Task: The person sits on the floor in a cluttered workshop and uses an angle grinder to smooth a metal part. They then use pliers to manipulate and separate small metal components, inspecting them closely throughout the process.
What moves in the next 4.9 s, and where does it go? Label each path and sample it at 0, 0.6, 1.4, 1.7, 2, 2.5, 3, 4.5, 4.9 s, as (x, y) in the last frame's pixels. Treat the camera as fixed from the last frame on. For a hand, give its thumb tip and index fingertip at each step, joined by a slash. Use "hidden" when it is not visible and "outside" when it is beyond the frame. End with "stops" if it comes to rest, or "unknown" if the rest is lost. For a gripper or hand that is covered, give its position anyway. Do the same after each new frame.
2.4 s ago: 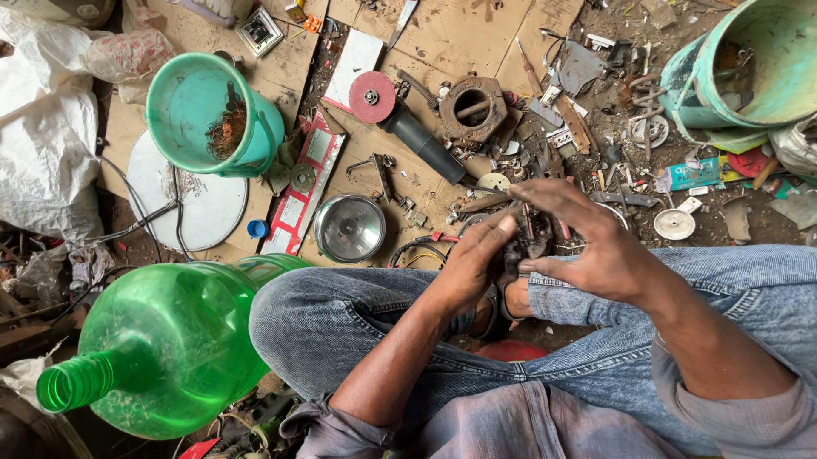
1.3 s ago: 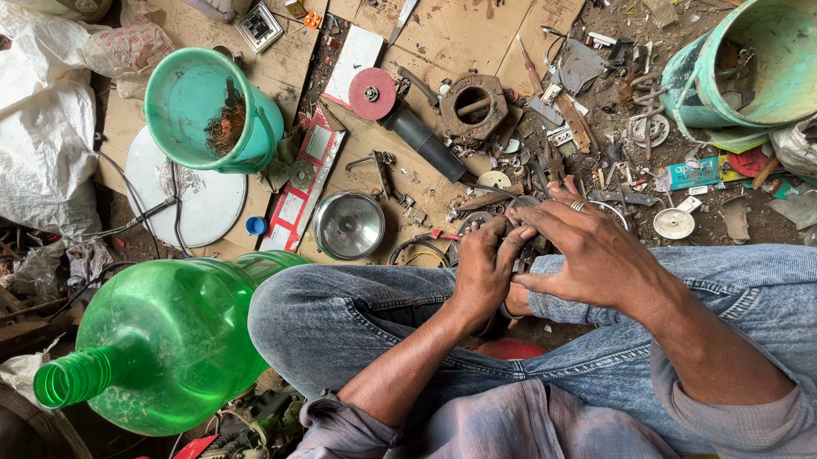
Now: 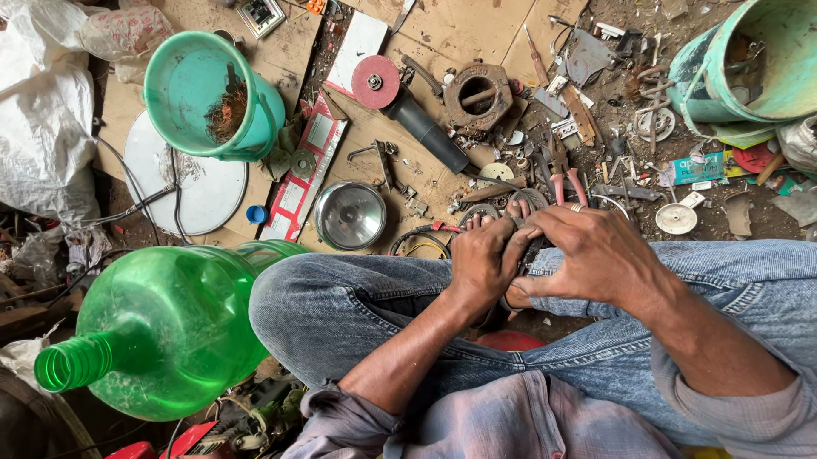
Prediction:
small dark metal motor part with wire windings: (527, 247) (540, 234) (536, 240) (536, 243) (535, 242) (531, 234) (543, 266) (532, 228) (528, 229)
left hand: (533, 230)/(512, 242) (533, 232)/(537, 227) (537, 244)/(534, 246) (539, 246)/(530, 247) (543, 250)/(530, 241) (527, 238)/(525, 238) (539, 261)/(526, 272) (532, 244)/(529, 247) (528, 240)/(528, 234)
right hand: (519, 287)/(531, 227) (527, 268)/(522, 184) (550, 227)/(522, 212) (537, 214)/(527, 226) (532, 218)/(522, 217) (521, 281)/(516, 190) (528, 290)/(517, 229) (544, 266)/(523, 194) (543, 252)/(538, 236)

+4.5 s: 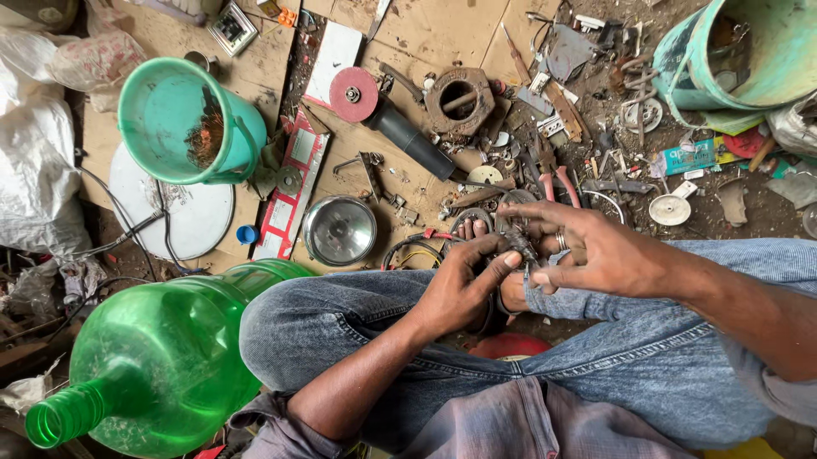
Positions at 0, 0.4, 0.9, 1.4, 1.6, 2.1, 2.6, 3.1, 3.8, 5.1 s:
small dark metal motor part with wire windings: (516, 242) (513, 242) (516, 240) (513, 248) (517, 246) (522, 264) (518, 264) (515, 253) (513, 248) (538, 281)
left hand: (517, 260)/(516, 261) (513, 255)/(514, 247) (517, 255)/(511, 253) (527, 266)/(521, 232) (522, 265)/(521, 250) (518, 274)/(522, 266) (508, 270)/(511, 254) (513, 266)/(509, 249) (517, 264)/(513, 255) (501, 285)/(537, 263)
right hand: (530, 281)/(504, 209) (529, 266)/(525, 247) (533, 265)/(532, 232) (533, 272)/(541, 265) (534, 275)/(567, 270) (533, 293)/(564, 279) (539, 292)/(560, 278) (543, 272)/(531, 242) (537, 263)/(537, 243) (534, 263)/(523, 276)

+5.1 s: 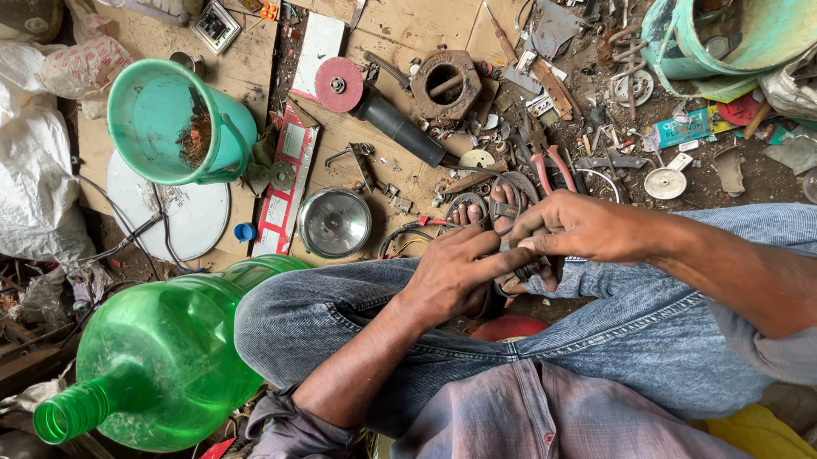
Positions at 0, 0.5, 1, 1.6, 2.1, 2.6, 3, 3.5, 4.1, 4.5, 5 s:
small dark metal motor part with wire windings: (526, 265) (488, 218) (485, 224) (490, 231) (487, 227) (486, 226) (488, 223) (488, 220) (490, 221) (490, 218) (485, 223)
left hand: (489, 271)/(523, 246) (489, 228)/(488, 234) (494, 234)/(498, 244) (498, 248)/(481, 254) (491, 236)/(500, 233) (493, 242)/(498, 244) (495, 243)/(483, 234) (488, 229)/(492, 208) (490, 224)/(494, 210) (487, 221)/(490, 212) (501, 236)/(500, 218)
right hand: (521, 247)/(512, 261) (518, 230)/(498, 203) (515, 238)/(506, 210) (520, 251)/(507, 226) (516, 232)/(501, 209) (517, 240)/(506, 219) (520, 238)/(509, 216) (516, 233)/(509, 210) (515, 241)/(505, 212) (507, 247)/(505, 211) (511, 238)/(497, 202)

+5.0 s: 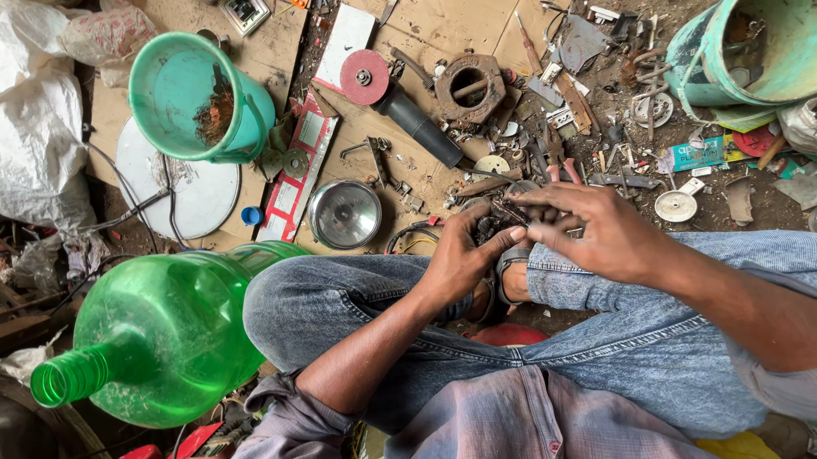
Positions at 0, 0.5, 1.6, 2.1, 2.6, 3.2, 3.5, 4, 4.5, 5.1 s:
small dark metal motor part with wire windings: (506, 221) (514, 225) (528, 232) (515, 231) (519, 234) (524, 234) (519, 234) (522, 237) (527, 233) (520, 232)
left hand: (523, 235)/(520, 217) (516, 235)/(518, 233) (518, 242)/(522, 239) (513, 241)/(502, 231) (519, 252)/(502, 236) (518, 251)/(512, 224) (517, 247)/(508, 233) (508, 231)/(505, 227) (510, 231)/(518, 224) (526, 249)/(521, 208)
right hand: (531, 238)/(520, 200) (532, 248)/(535, 225) (538, 282)/(500, 200) (532, 214)/(499, 203) (525, 221)/(509, 214) (530, 214)/(517, 211) (528, 218)/(518, 213) (543, 214)/(531, 208) (546, 213)/(534, 211) (544, 213)/(535, 203)

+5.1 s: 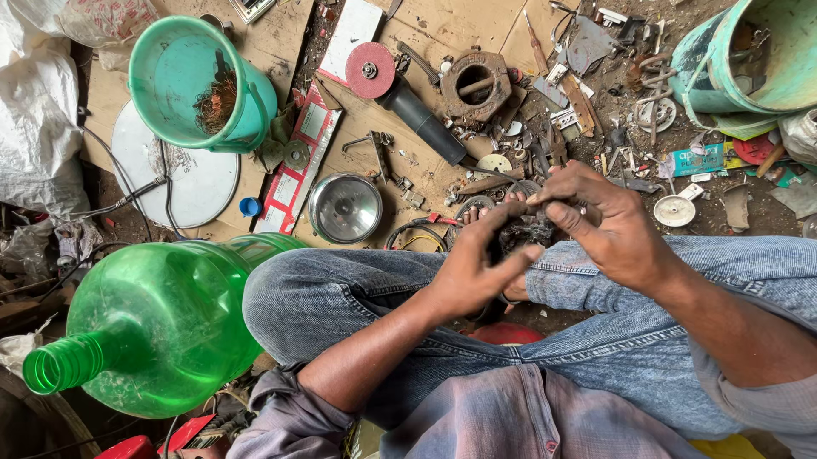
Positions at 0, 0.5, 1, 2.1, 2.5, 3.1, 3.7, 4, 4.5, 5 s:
left hand: (530, 251)/(526, 211) (538, 253)/(524, 231) (520, 259)/(512, 231) (513, 260)/(522, 230) (522, 232)/(521, 239) (510, 233)/(509, 232) (522, 235)/(531, 245) (519, 233)/(529, 247) (520, 235)/(519, 268) (527, 241)/(524, 249)
right hand: (550, 216)/(541, 206) (534, 223)/(514, 209) (532, 216)/(522, 204) (539, 189)/(523, 222) (543, 183)/(517, 211) (520, 273)/(529, 171) (521, 280)/(512, 190) (522, 275)/(516, 194) (530, 292)/(515, 193) (526, 277)/(523, 196)

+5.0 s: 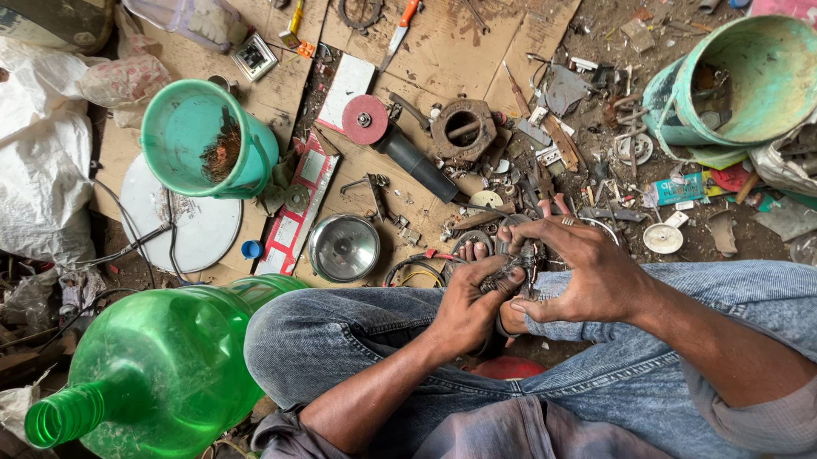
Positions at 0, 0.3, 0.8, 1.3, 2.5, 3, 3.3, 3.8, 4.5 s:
small dark metal motor part with wire windings: (518, 268) (517, 264) (513, 265) (510, 263) (515, 266) (529, 283) (528, 279) (521, 274) (540, 286)
left hand: (519, 276)/(518, 284) (512, 269)/(530, 276) (509, 266)/(526, 274) (511, 270)/(516, 248) (515, 276)/(516, 274) (512, 302)/(521, 285) (496, 303)/(512, 275) (502, 286)/(502, 269) (509, 311)/(521, 284)
right hand: (521, 312)/(512, 234) (521, 312)/(508, 217) (517, 314)/(502, 224) (517, 313)/(509, 221) (524, 296)/(500, 230) (550, 310)/(504, 254) (546, 307)/(514, 252) (526, 254)/(510, 246) (535, 271)/(520, 259)

